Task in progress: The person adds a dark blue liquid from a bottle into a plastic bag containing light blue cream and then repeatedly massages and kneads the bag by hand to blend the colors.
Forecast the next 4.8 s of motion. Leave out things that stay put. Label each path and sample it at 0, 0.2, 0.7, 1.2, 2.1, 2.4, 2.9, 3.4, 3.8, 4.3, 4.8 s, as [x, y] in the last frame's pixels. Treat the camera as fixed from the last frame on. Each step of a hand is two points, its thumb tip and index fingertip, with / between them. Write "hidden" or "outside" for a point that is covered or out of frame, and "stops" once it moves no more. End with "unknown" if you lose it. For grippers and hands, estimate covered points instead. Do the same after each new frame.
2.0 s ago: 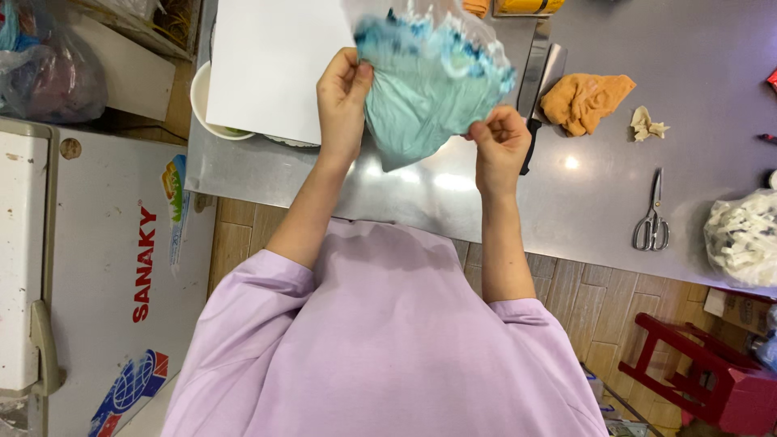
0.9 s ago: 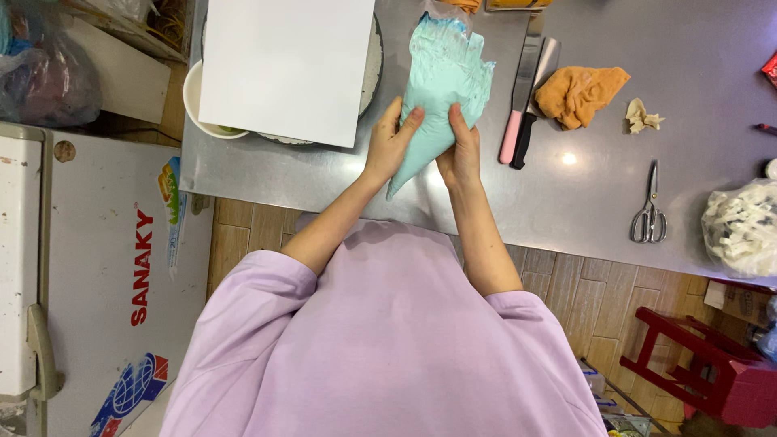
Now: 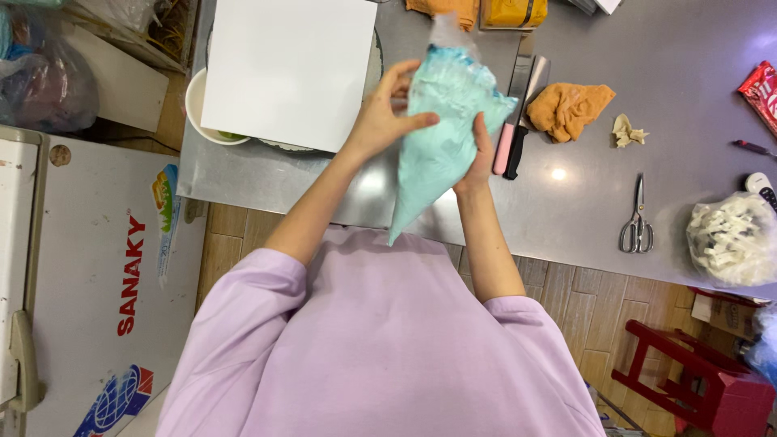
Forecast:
piping bag of light blue cream: [439, 136] [432, 144] [547, 105] [563, 117] [510, 115] [509, 117] [512, 124] [535, 144] [499, 100] [336, 81] [86, 255]
left hand: [435, 115]/[415, 65] [446, 112]/[442, 47] [392, 61]/[395, 48] [461, 87]/[463, 83] [491, 164]/[485, 139] [495, 166]/[510, 108] [497, 175]/[514, 117] [472, 195]/[470, 180] [374, 97]/[371, 102] [220, 137]/[204, 118] [136, 300]/[73, 275]
right hand: [482, 117]/[453, 96] [447, 128]/[427, 108] [626, 79]/[588, 106] [646, 127]/[603, 138] [551, 95]/[549, 50] [550, 111]/[553, 64] [556, 129]/[557, 78] [633, 105]/[592, 133] [619, 51]/[568, 93] outside/[409, 44] [88, 189]/[54, 197]

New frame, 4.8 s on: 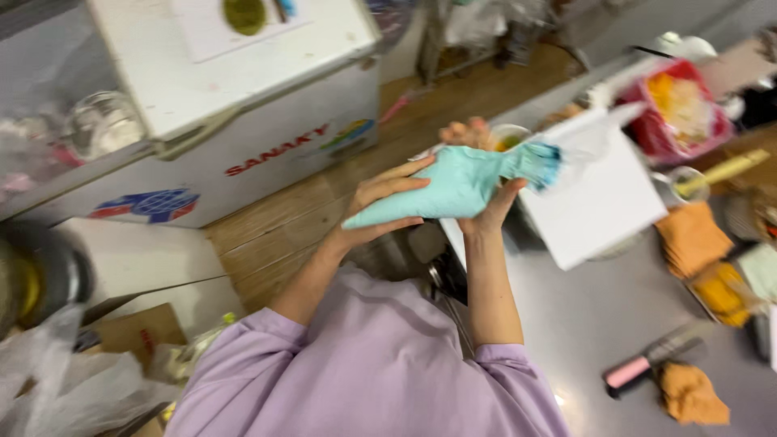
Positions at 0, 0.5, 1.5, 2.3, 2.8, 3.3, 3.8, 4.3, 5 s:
piping bag of light blue cream: [452, 185] [306, 142] outside [47, 29] [150, 20] [151, 11] [151, 11] [151, 11] hidden
white chest freezer lid: hidden hidden outside hidden hidden outside [46, 57] [46, 57] hidden
left hand: [423, 228]/[432, 184] [213, 182]/[199, 149] outside outside outside [143, 187]/[134, 159] [293, 136]/[299, 113] [387, 19]/outside outside
right hand: [522, 170]/[478, 144] [328, 87]/[325, 119] [104, 85]/[104, 93] [47, 64]/[65, 43] [143, 50]/[168, 28] [188, 84]/[193, 66] [384, 123]/[387, 116] [500, 6]/[503, 3] outside

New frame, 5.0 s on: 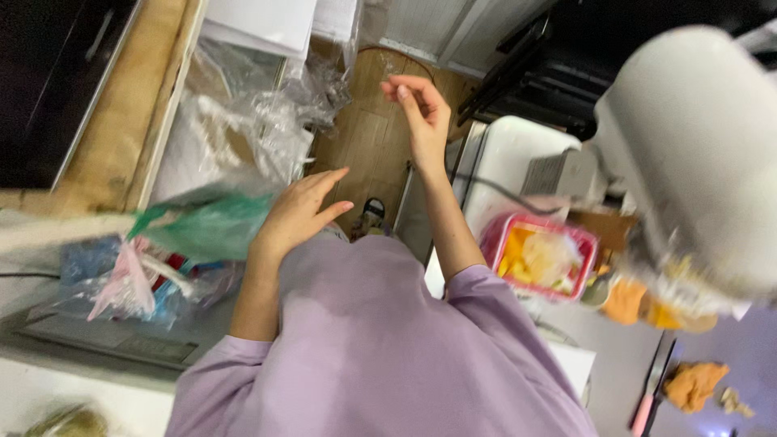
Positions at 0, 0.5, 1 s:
left hand: [349, 209]/[345, 173] outside outside
right hand: [401, 91]/[394, 81] outside outside

